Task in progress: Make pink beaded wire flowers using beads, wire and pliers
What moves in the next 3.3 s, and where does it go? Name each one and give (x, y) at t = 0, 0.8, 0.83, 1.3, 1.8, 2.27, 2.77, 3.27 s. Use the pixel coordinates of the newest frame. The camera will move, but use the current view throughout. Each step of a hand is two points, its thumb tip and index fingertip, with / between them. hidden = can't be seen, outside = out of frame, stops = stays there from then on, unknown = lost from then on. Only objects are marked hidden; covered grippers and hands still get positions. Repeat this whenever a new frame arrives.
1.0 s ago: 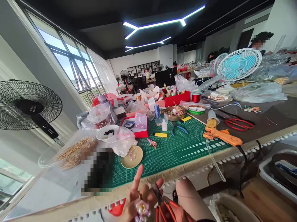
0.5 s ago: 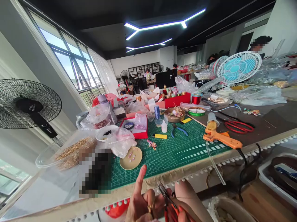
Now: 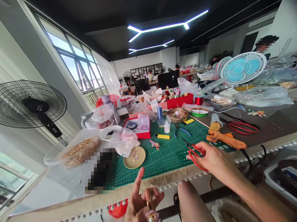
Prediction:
pink beaded wire flower: (151, 215) (162, 206) (163, 206) (168, 210) (170, 213) (167, 214) (166, 210) (167, 209)
red-handled scissors: (195, 153) (191, 144) stops
left hand: (149, 207)/(144, 171) (159, 202)/(153, 172) (160, 201)/(154, 172) (164, 203)/(155, 174) (166, 204)/(155, 174) (163, 205)/(147, 175) (159, 199)/(145, 176) (161, 197)/(145, 176)
right hand: (188, 156)/(192, 154) (174, 174)/(170, 176) (170, 184)/(165, 184) (167, 188)/(165, 191) (168, 190)/(167, 194) (171, 198)/(171, 199) (172, 199)/(171, 203) unknown

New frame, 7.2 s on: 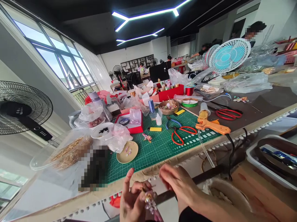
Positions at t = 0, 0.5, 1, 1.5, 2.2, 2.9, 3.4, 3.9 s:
pink beaded wire flower: (151, 204) (146, 197) (123, 172) (155, 173) (155, 165) (156, 170) (152, 168) (153, 169)
left hand: (144, 193)/(133, 172) (137, 187)/(127, 168) (120, 170)/(116, 158) (154, 166)/(152, 149) (155, 170)/(150, 165) (148, 171)/(151, 179) (143, 175)/(149, 174) (146, 170)/(149, 176)
right hand: (160, 180)/(162, 186) (154, 199)/(159, 202) unknown

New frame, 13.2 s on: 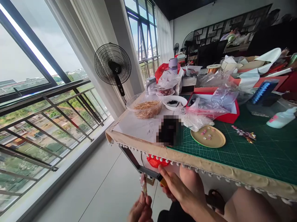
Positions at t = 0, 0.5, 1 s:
yellow lighter: (163, 182) (177, 172) hidden
right hand: (158, 164)/(163, 183) (171, 164)/(173, 176) (296, 143)/(282, 132)

